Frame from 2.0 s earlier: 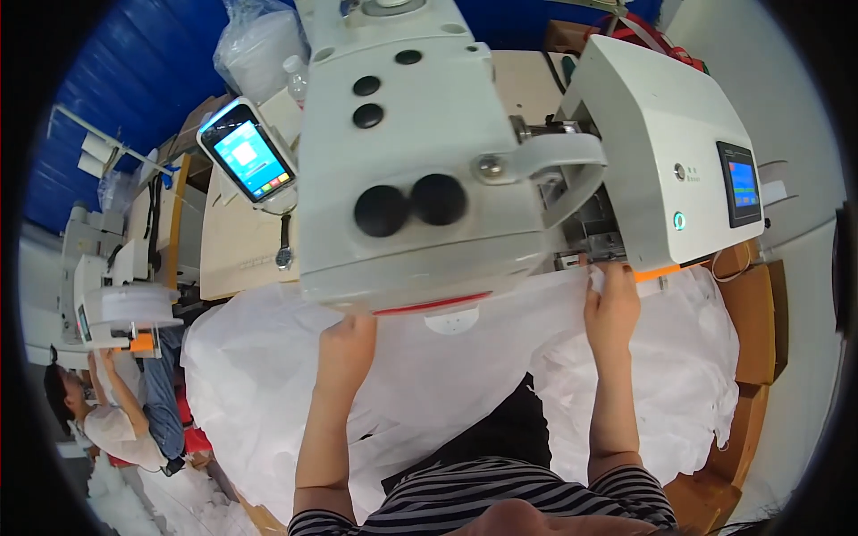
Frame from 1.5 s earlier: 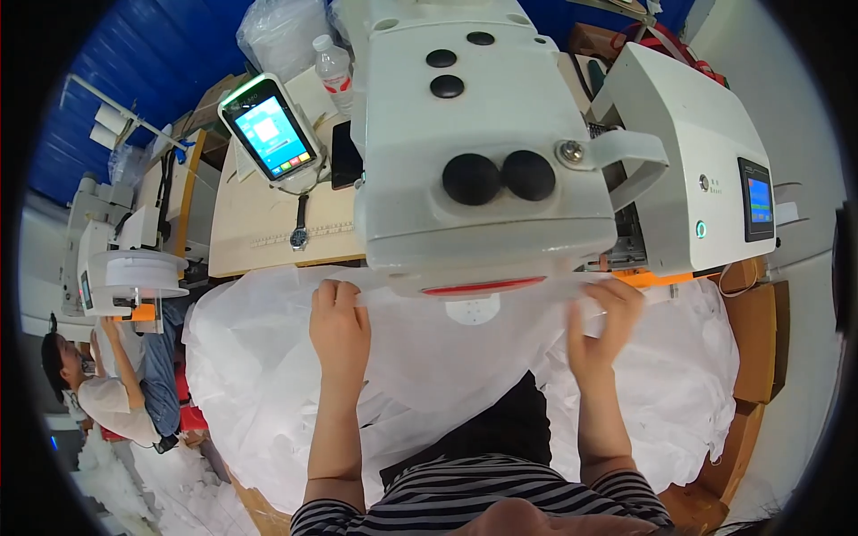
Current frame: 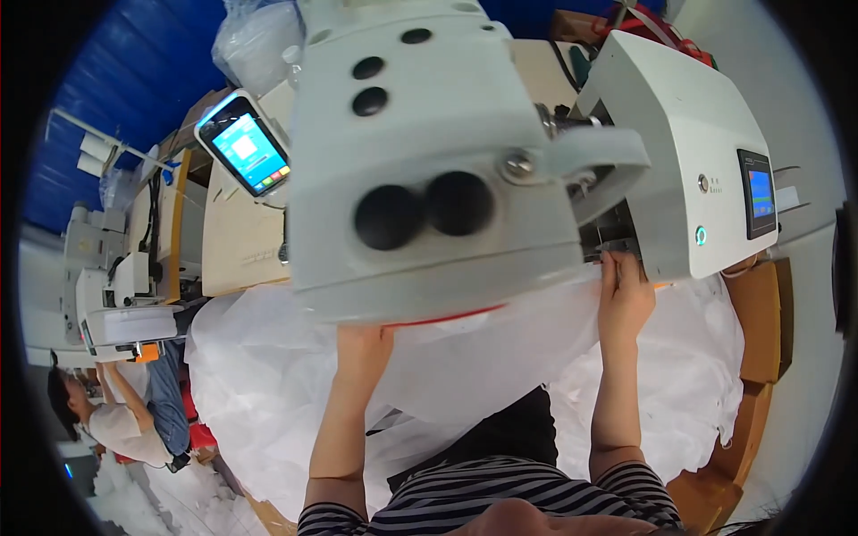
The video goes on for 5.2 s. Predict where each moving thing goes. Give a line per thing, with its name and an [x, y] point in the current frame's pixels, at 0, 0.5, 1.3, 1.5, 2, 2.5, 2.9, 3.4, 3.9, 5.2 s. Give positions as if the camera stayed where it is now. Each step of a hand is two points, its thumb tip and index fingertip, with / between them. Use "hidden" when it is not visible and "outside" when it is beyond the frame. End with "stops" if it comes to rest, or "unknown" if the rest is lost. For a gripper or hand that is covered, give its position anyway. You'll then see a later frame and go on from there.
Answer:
sheer white fabric piece: [463, 355] [422, 366] [420, 375] [456, 369] [483, 347] [435, 327] [486, 307] [578, 317] [564, 349] hidden
sheer white fabric piece: hidden hidden hidden hidden hidden [271, 406] [266, 393] [286, 369] [308, 358] [407, 378]
left hand: [386, 313]/[383, 307] [304, 352]/[308, 325] [300, 336]/[301, 330] [331, 330]/[335, 319] [381, 303]/[378, 302] [264, 418]/[254, 428] [322, 370]/[316, 377] [417, 406]/[411, 389] [474, 430]/[471, 424] [355, 329]/[346, 327]
right hand: [611, 257]/[616, 258] [508, 326]/[514, 319] [506, 310]/[516, 304] [552, 331]/[558, 322] [607, 278]/[611, 279] [541, 289]/[549, 256] [599, 286]/[601, 266] [693, 332]/[696, 314] [381, 352]/[384, 324] [513, 285]/[520, 275]

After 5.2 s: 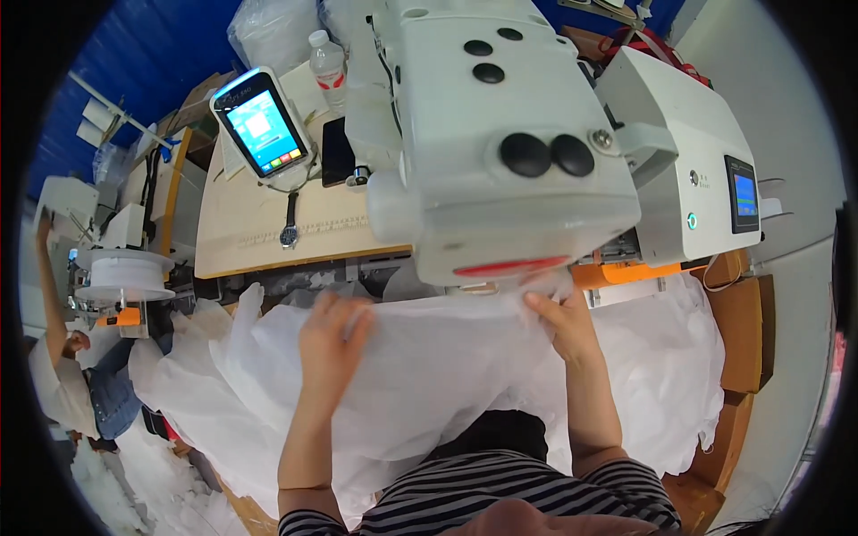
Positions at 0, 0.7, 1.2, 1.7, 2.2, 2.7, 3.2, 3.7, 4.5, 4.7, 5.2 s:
sheer white fabric piece: [416, 368] [406, 360] [374, 364] [423, 360] [474, 342] [413, 340] [372, 350] [386, 362] [453, 362] [426, 366] [403, 367]
left hand: [366, 315]/[357, 313] [330, 320]/[328, 311] [233, 354]/[232, 349] [287, 316]/[288, 302] [372, 297]/[372, 297] [359, 313]/[351, 307] [371, 360]/[353, 359] [294, 339]/[289, 314] [369, 305]/[373, 304] [382, 310]/[376, 297] [359, 327]/[356, 319]
right hand: [523, 283]/[529, 275] [524, 264]/[525, 271] [528, 271]/[535, 263] [571, 299]/[570, 294] [613, 269]/[621, 264] [621, 250]/[626, 244] [543, 255]/[544, 238] [550, 272]/[574, 241] [617, 270]/[626, 258] [645, 285]/[654, 272] [544, 262]/[545, 256]

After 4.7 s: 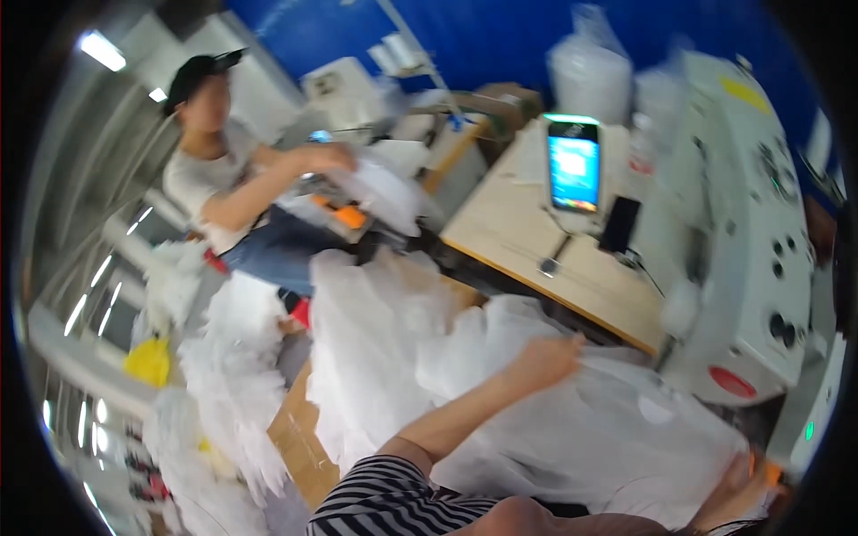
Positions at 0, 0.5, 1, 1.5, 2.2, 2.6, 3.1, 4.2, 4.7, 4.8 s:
sheer white fabric piece: [570, 422] [545, 413] [568, 401] [625, 437] [634, 434] [617, 421] [645, 433] [683, 516] hidden hidden
sheer white fabric piece: hidden hidden hidden hidden hidden [482, 374] [482, 374] [502, 356] [548, 361] [533, 362]
left hand: [572, 360]/[575, 347] [539, 361]/[541, 353] [480, 318]/[499, 305] [561, 363]/[575, 363] [499, 363]/[500, 348] [383, 432]/[378, 432] [406, 390]/[397, 391] [522, 394]/[518, 389] [522, 412]/[516, 369] [448, 392]/[438, 362]
right hand: [748, 460]/[760, 453] [702, 397]/[705, 393] [680, 403]/[695, 386] [711, 464]/[717, 461] [747, 459]/[759, 451] [763, 430]/[763, 433] [748, 476]/[769, 464] outside [602, 403]/[586, 394] [619, 391]/[614, 388]

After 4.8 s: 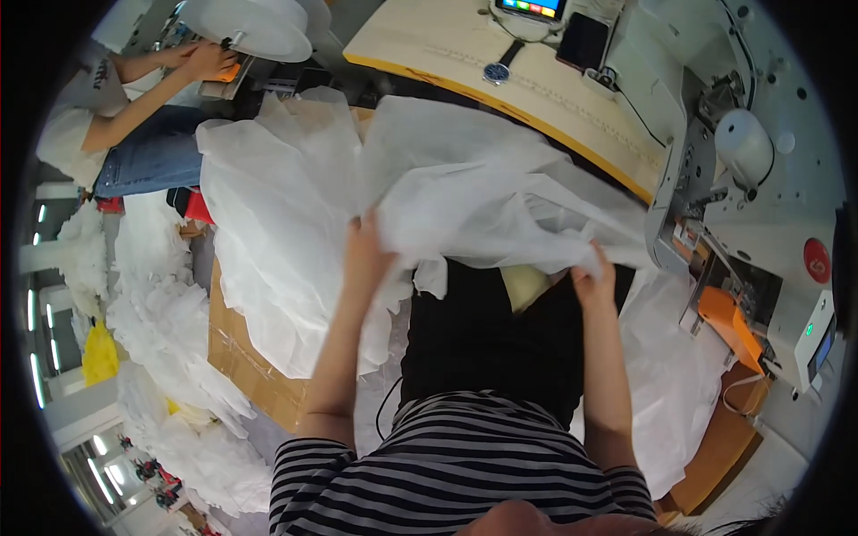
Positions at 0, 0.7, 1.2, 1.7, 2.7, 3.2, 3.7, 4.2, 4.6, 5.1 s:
sheer white fabric piece: [483, 201] [440, 209] [432, 237] [506, 251] [461, 241] [473, 238] [507, 255] [527, 258] [522, 253] [513, 244]
left hand: [392, 248]/[373, 211] [332, 185]/[349, 174] [382, 295]/[413, 282] [480, 351]/[468, 303] [426, 280]/[420, 261] [486, 300]/[484, 294] [565, 307]/[570, 291] [585, 185]/[591, 185] [565, 178]/[568, 174] [475, 182]/[477, 178]
right hand: [594, 240]/[586, 236] [480, 268]/[483, 238] [500, 237]/[500, 220] [578, 246]/[587, 231] [519, 295]/[517, 275] [539, 292]/[525, 299] [662, 336]/[642, 314] [668, 272]/[673, 260] [689, 272]/[689, 259] [694, 272]/[711, 263]

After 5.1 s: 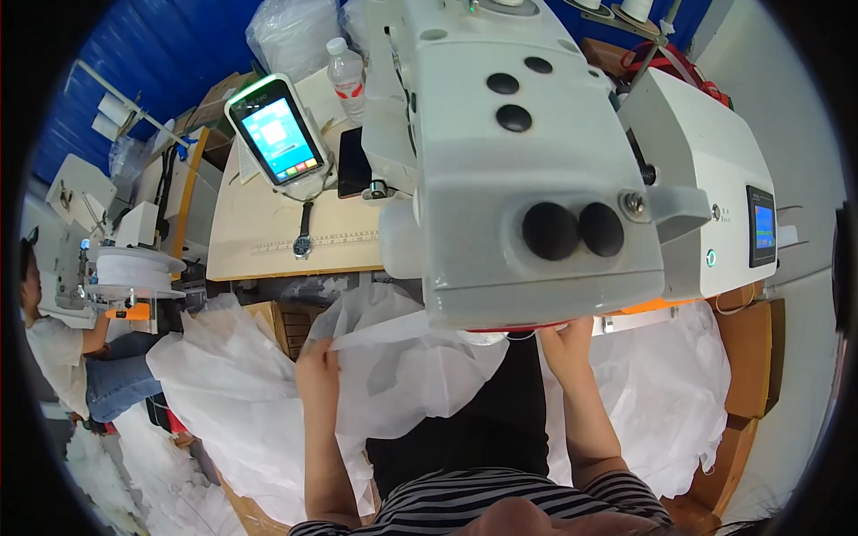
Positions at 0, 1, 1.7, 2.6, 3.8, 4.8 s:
sheer white fabric piece: [402, 362] [488, 351] [404, 360] [440, 359] [473, 350] [425, 351]
left hand: [329, 347]/[331, 341] [401, 313]/[405, 307] [422, 351]/[422, 346] [333, 331]/[329, 316] [386, 330]/[379, 331] [315, 325]/[321, 309]
right hand: [540, 305]/[553, 283] [629, 297]/[633, 295] [559, 285]/[570, 268] [561, 314]/[570, 299] [538, 317]/[549, 314] [544, 306]/[550, 288]

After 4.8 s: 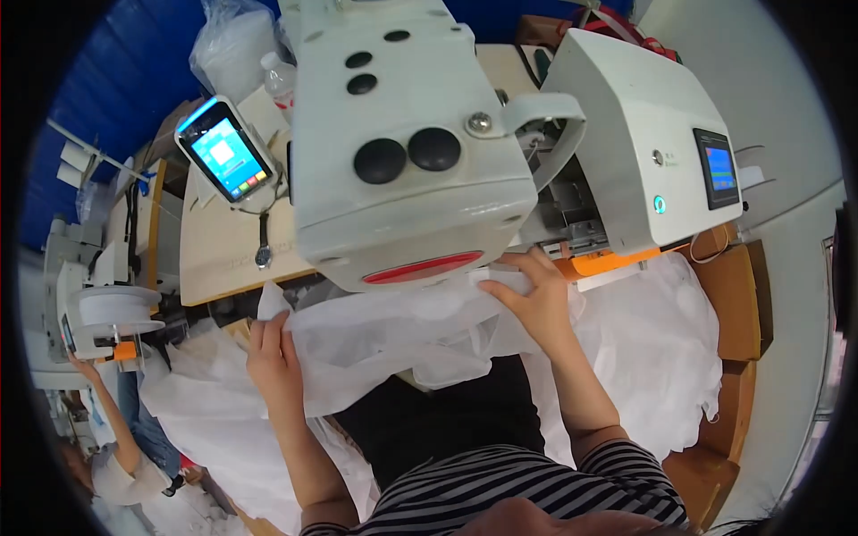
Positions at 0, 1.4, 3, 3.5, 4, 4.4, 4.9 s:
sheer white fabric piece: [389, 342] [426, 297] hidden hidden hidden hidden hidden
sheer white fabric piece: hidden [249, 441] [293, 372] [306, 361] [314, 358] [355, 341] [348, 334]
left hand: [281, 333]/[284, 317] [298, 447]/[294, 449] [450, 409]/[450, 396] [313, 407]/[304, 385] [386, 369]/[380, 354] [379, 327]/[375, 318] [369, 337]/[371, 325]
right hand: [501, 278]/[505, 260] [483, 337]/[492, 294] [369, 400]/[362, 392] [351, 384]/[339, 376] [419, 320]/[422, 319] [472, 288]/[472, 291] [477, 267]/[476, 269]

